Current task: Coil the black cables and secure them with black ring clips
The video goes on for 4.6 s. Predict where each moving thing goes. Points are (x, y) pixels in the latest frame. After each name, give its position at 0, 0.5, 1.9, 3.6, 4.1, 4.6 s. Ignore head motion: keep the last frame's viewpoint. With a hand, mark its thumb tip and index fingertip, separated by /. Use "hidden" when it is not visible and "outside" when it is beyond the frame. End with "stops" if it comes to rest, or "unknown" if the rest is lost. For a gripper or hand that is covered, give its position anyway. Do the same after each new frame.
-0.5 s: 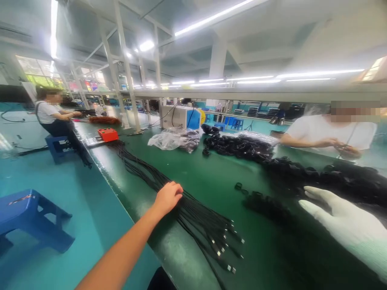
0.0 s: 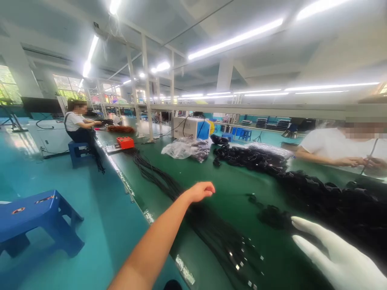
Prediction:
black cable with metal plugs: (210, 196) (245, 212) (324, 288) outside outside outside
left hand: (216, 194)/(216, 191) (237, 205)/(242, 205) (304, 276)/(312, 279) (293, 274)/(291, 279) outside (255, 261)/(258, 275)
right hand: (297, 237)/(294, 221) (256, 229)/(251, 218) outside outside (314, 289)/(289, 277) outside/(317, 288)

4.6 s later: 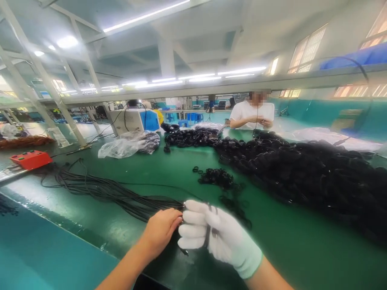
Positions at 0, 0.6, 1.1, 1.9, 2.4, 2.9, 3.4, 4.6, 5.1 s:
black cable with metal plugs: (208, 229) (200, 257) (202, 228) (203, 227) (201, 224) (187, 255) outside (190, 245) outside
left hand: (182, 219)/(186, 227) (194, 227)/(193, 228) (190, 242)/(189, 249) (178, 215)/(183, 220) (189, 241)/(186, 251) (93, 265)/(97, 259) (100, 268)/(118, 251) (159, 288)/outside (164, 242)/(163, 250)
right hand: (212, 215)/(202, 215) (196, 247)/(182, 246) (199, 214)/(189, 207) (203, 207)/(194, 199) (196, 211)/(191, 203) (201, 258)/(180, 256) outside (186, 222)/(180, 226) outside

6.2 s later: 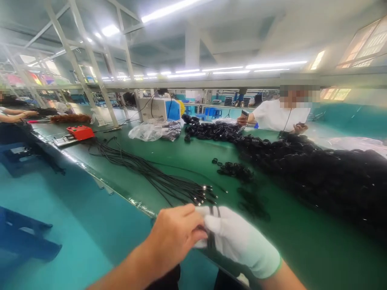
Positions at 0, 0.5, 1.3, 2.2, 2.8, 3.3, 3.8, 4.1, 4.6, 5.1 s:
black cable with metal plugs: (212, 234) (216, 220) (206, 254) (213, 244) (221, 245) (212, 234) (216, 240) (220, 237) (219, 231) (221, 218)
left hand: (200, 228)/(202, 233) (195, 231)/(197, 245) (197, 223)/(201, 228) (205, 226)/(203, 225) (211, 219)/(214, 220) (205, 230)/(207, 228) (208, 232)/(220, 226) (215, 227)/(229, 230) (210, 216)/(226, 219) (212, 205)/(218, 200)
right hand: (209, 219)/(199, 214) (216, 203)/(217, 210) (203, 245)/(199, 243) (210, 231)/(195, 228) (220, 233)/(207, 233) (209, 252)/(196, 263) (214, 261)/(207, 283) (216, 254)/(209, 280) (233, 226)/(222, 198) (218, 218)/(204, 209)

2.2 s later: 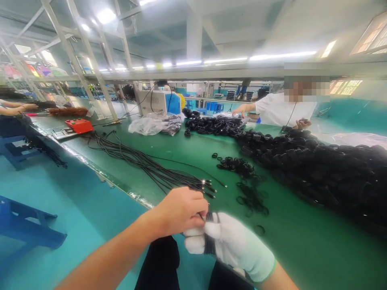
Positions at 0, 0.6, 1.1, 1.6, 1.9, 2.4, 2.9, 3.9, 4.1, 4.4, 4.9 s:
black cable with metal plugs: (210, 238) (218, 238) (209, 227) (213, 233) (217, 231) (217, 225) (219, 212) (214, 212) (225, 209) (272, 185) (240, 191)
small black ring clip: hidden hidden hidden hidden hidden hidden hidden hidden hidden (241, 198) (228, 191)
left hand: (203, 220)/(201, 219) (209, 213)/(212, 213) (203, 223)/(204, 221) (206, 225)/(218, 220) (212, 221)/(227, 224) (208, 209)/(224, 213) (210, 199)/(217, 195) (206, 202)/(210, 203) (212, 196)/(214, 193) (233, 197)/(235, 198) (227, 196)/(226, 196)
right hand: (207, 225)/(193, 222) (217, 227)/(204, 226) (205, 245)/(192, 255) (210, 255)/(203, 275) (212, 248)/(205, 273) (231, 220)/(220, 192) (216, 212)/(202, 203) (206, 215)/(199, 214) (220, 205)/(214, 201) (272, 175)/(261, 171) (229, 189)/(231, 184)

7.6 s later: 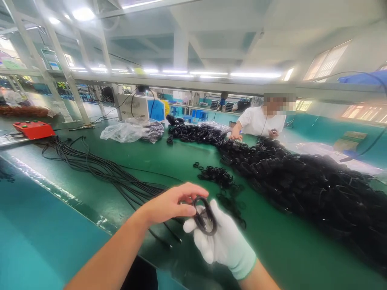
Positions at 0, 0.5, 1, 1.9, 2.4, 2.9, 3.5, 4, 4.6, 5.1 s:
black cable with metal plugs: (204, 216) (196, 208) (192, 212) (220, 176) hidden hidden hidden hidden hidden hidden
black cable with metal plugs: hidden hidden hidden hidden hidden hidden (128, 188) (133, 178) (163, 167) (199, 215)
left hand: (197, 211)/(207, 198) (196, 212)/(195, 214) (185, 210)/(195, 204) (176, 205)/(176, 205) unknown
right hand: (211, 200)/(187, 222) (196, 223)/(191, 205) (193, 229)/(187, 210) (218, 180)/(220, 170) unknown

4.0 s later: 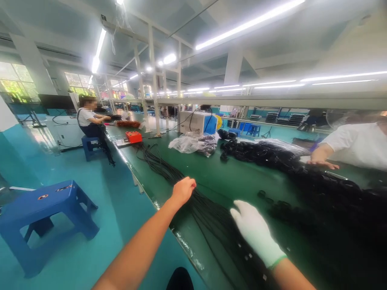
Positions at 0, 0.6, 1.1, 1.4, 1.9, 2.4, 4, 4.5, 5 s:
black cable with metal plugs: (198, 189) (232, 187) (319, 285) outside outside outside outside outside outside
left hand: (194, 188)/(195, 188) (217, 178)/(221, 178) (304, 257)/(310, 268) (332, 274)/outside (283, 239)/(283, 244) (328, 282)/(328, 288) unknown
right hand: (234, 209)/(236, 202) (253, 209)/(250, 202) (314, 273)/outside outside outside (378, 289)/(325, 270) outside/(329, 259) outside (367, 282)/(317, 247)

